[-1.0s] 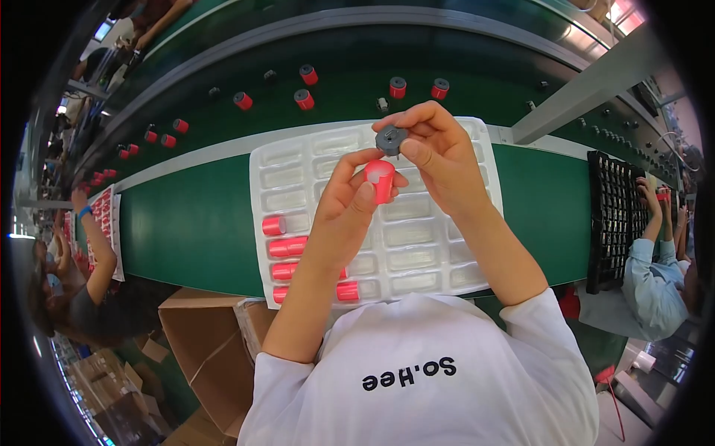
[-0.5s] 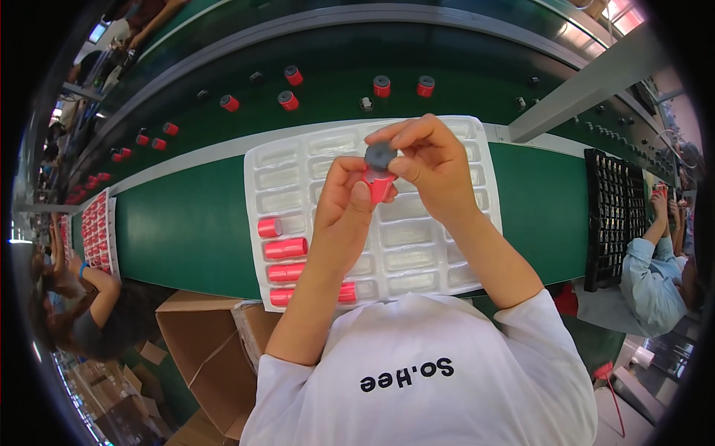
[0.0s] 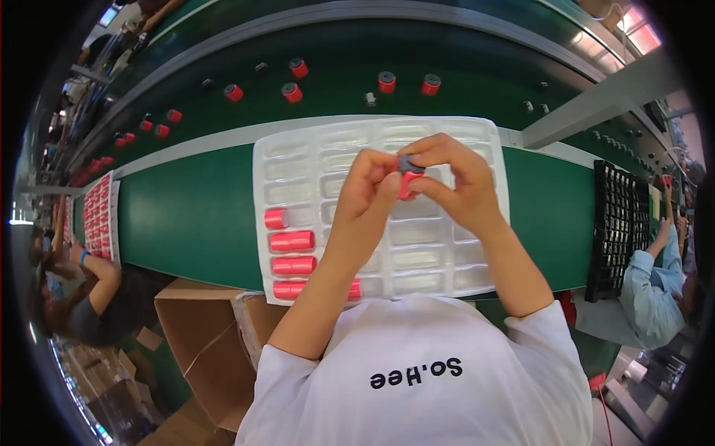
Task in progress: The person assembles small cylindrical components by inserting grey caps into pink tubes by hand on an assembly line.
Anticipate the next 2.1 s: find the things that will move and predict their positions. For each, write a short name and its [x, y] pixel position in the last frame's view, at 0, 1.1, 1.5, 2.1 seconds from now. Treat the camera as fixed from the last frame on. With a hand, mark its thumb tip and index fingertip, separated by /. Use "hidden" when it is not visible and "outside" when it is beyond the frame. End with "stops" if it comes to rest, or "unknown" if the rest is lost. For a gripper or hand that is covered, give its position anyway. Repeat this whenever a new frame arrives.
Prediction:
pink tube: [409, 185] [427, 121] [433, 98] [433, 98]
grey cap: [410, 165] [428, 109] [433, 89] [433, 89]
pink tube: [276, 219] [370, 172] [385, 172] [393, 175]
grey cap: hidden [444, 102] [393, 150] [400, 154]
left hand: [387, 169]/[387, 159] [339, 169]/[365, 160] [356, 162]/[381, 159] [368, 168]/[382, 165]
right hand: [411, 185]/[412, 165] [447, 105]/[442, 94] [400, 166]/[417, 147] [404, 168]/[415, 150]

